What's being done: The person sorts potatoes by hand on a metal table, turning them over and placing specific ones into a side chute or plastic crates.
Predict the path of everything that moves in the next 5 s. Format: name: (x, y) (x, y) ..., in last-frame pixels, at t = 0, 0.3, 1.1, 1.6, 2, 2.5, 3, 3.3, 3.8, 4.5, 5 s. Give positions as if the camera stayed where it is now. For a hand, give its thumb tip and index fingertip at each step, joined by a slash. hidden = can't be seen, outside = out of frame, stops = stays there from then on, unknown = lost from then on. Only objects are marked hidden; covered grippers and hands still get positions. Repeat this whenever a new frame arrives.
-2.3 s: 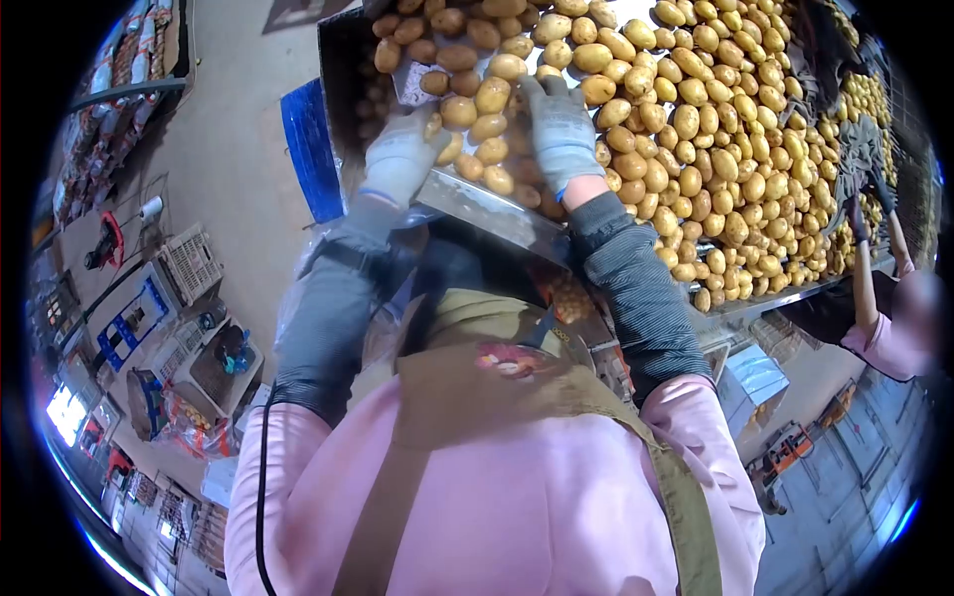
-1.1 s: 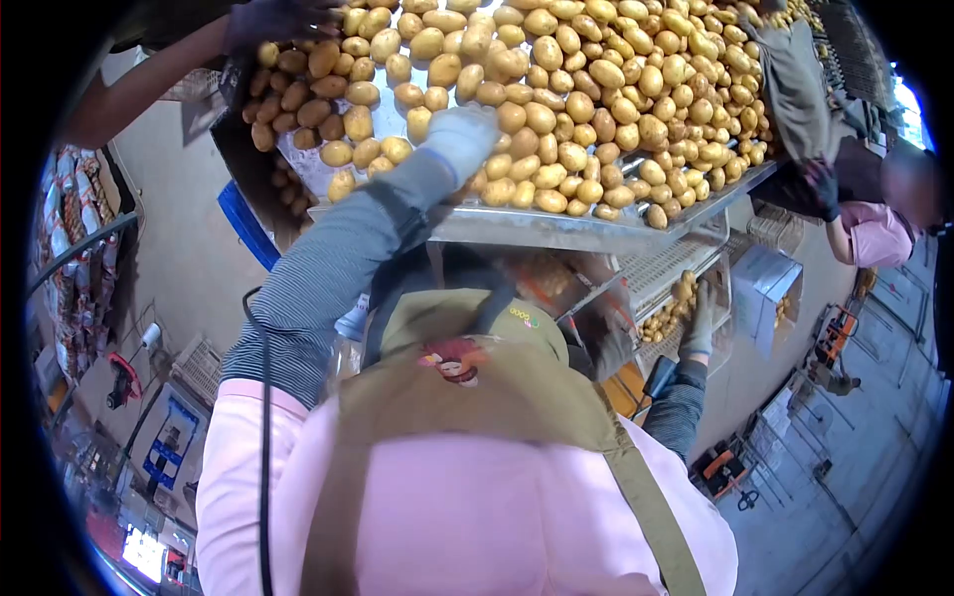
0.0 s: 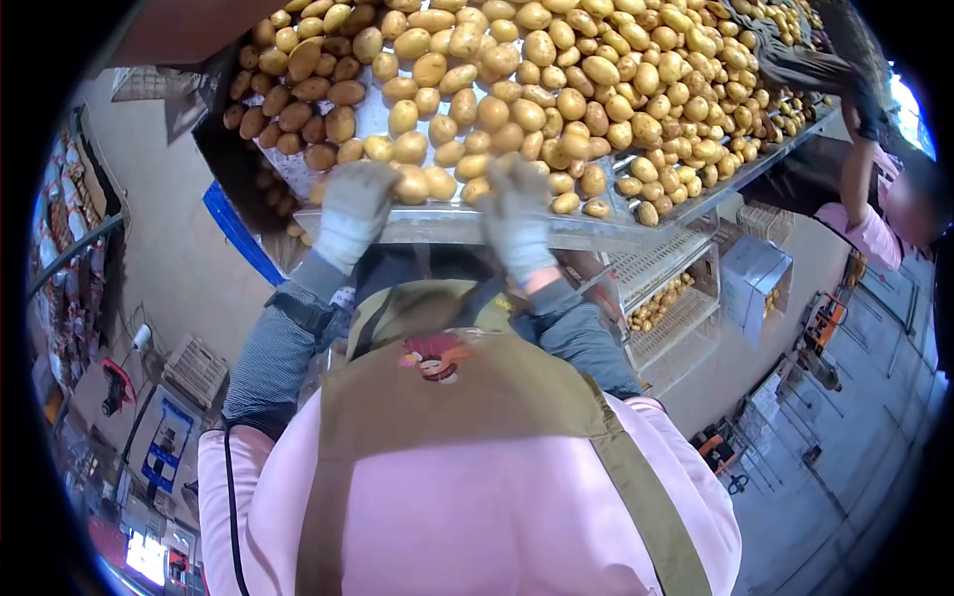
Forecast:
round golden potato: hidden hidden hidden hidden hidden (278, 183) (262, 204) hidden hidden hidden hidden
left hand: (391, 193)/(396, 174) (368, 185)/(373, 165) (521, 219)/(528, 188) (493, 111)/(481, 72) (434, 258)/(435, 218) (258, 178)/(273, 156) (245, 183)/(258, 179) (255, 169)/(254, 163) (338, 169)/(331, 151) (357, 85)/(344, 84) (291, 182)/(311, 177)
right hand: (486, 203)/(498, 173) (532, 141)/(543, 120) (530, 238)/(519, 228) (620, 178)/(614, 157) (504, 202)/(505, 194) (328, 169)/(313, 139) (383, 181)/(380, 156) (338, 142)/(332, 128) (340, 86)/(318, 111) (655, 230)/(664, 214) (368, 155)/(363, 124)

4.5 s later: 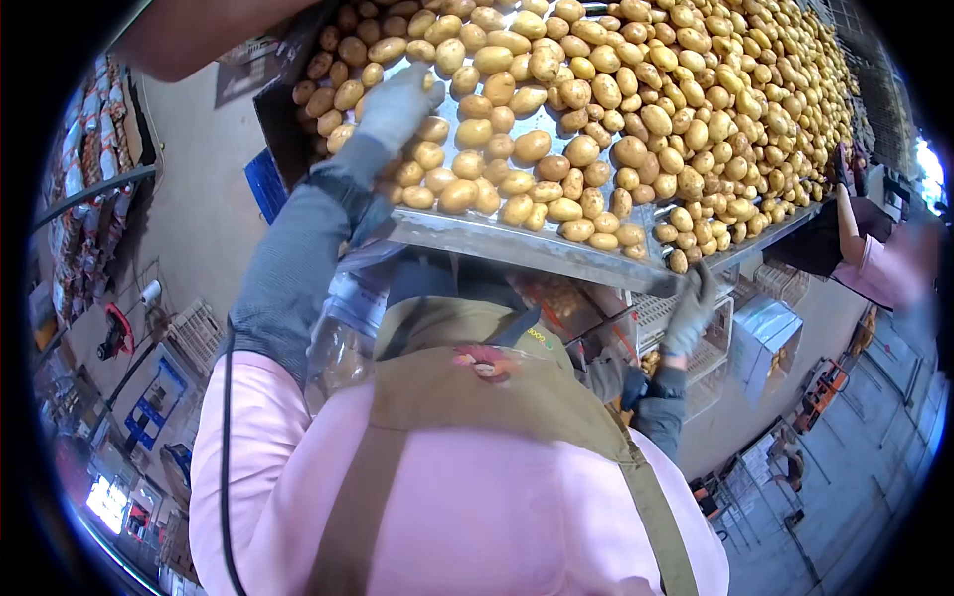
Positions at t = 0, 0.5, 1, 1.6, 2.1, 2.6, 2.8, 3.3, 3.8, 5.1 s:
oval golden potato: hidden hidden hidden hidden hidden hidden hidden (384, 175) (360, 172) hidden
left hand: (437, 91)/(423, 87) (360, 170)/(377, 169) (369, 87)/(376, 75) (340, 134)/(355, 118) (319, 157)/(313, 145) (300, 107)/(296, 103) (302, 70)/(305, 57) (341, 56)/(329, 46) (392, 191)/(391, 178) (324, 82)/(307, 104)
right hand: (685, 277)/(696, 263) (439, 161)/(440, 130) (601, 275)/(588, 278) (478, 233)/(486, 186) (360, 89)/(357, 70) (359, 164)/(348, 148) outside (504, 136)/(507, 100) (635, 320)/(636, 313) (375, 132)/(366, 98)

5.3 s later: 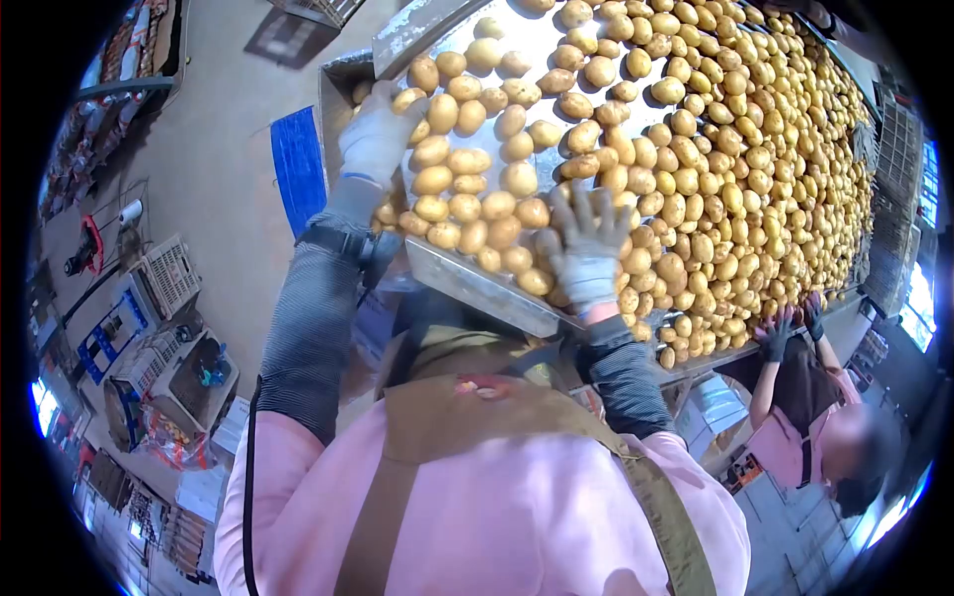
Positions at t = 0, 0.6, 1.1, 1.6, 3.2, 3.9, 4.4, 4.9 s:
left hand: (432, 97)/(396, 97) (507, 100)/(503, 89) (475, 174)/(482, 157) (437, 154)/(446, 156) (647, 251)/(648, 231) (636, 234)/(633, 207) (610, 287)/(610, 266) (632, 386)/(644, 372)
right hand: (547, 228)/(557, 192) (601, 399)/(598, 393) (635, 302)/(663, 283) (518, 74)/(516, 67) (634, 399)/(621, 393) (622, 240)/(621, 217) (647, 424)/(642, 414) (626, 385)/(630, 365)

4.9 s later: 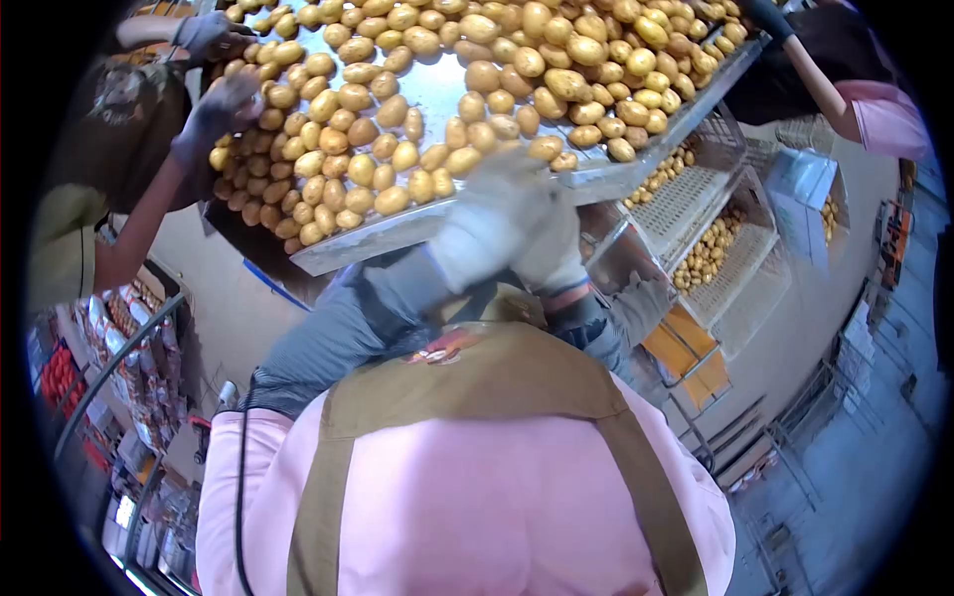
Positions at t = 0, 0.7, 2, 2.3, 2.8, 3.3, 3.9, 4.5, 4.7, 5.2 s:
small yellow potato: hidden hidden hidden (459, 221) (595, 281) hidden hidden hidden hidden hidden
left hand: (537, 209)/(542, 184) (475, 167)/(468, 145) (297, 178)/(288, 180) (344, 215)/(338, 193) (286, 245)/(266, 227) (237, 236)/(249, 217) (251, 240)/(256, 226) (257, 237)/(262, 224) (261, 221)/(261, 222) (263, 219)/(262, 222)
right hand: (520, 214)/(522, 191) (607, 228)/(584, 219) (317, 181)/(315, 172) (443, 211)/(426, 191) (620, 270)/(621, 257) (280, 234)/(258, 209) (315, 228)/(296, 201) (338, 217)/(328, 188) (296, 214)/(287, 194) (342, 218)/(315, 182)

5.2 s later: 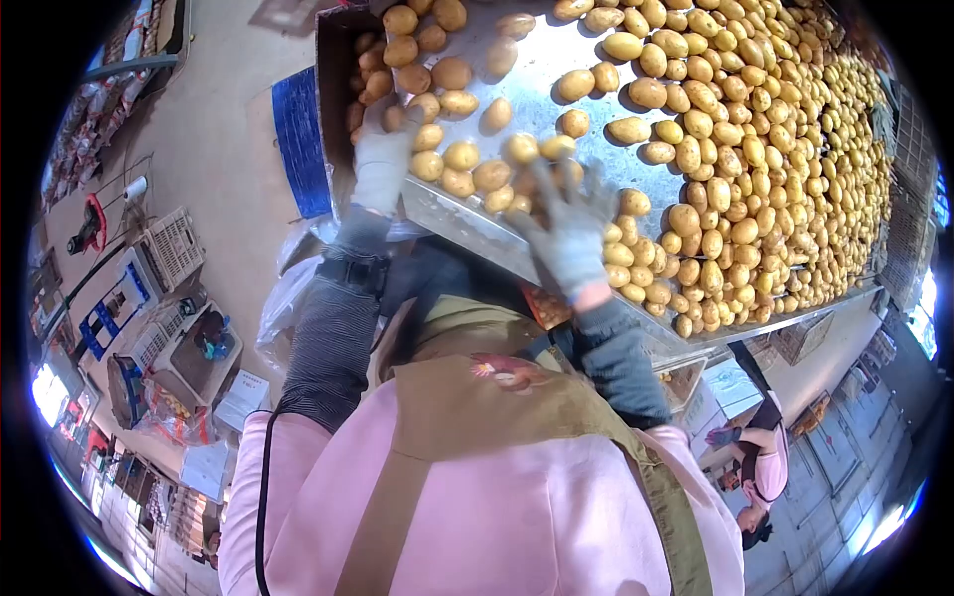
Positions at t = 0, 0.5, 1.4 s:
left hand: (415, 108)/(397, 100) (451, 43)/(443, 24) (494, 193)/(480, 179)
right hand: (513, 212)/(532, 159) (634, 110)/(648, 85) (560, 137)/(571, 107)

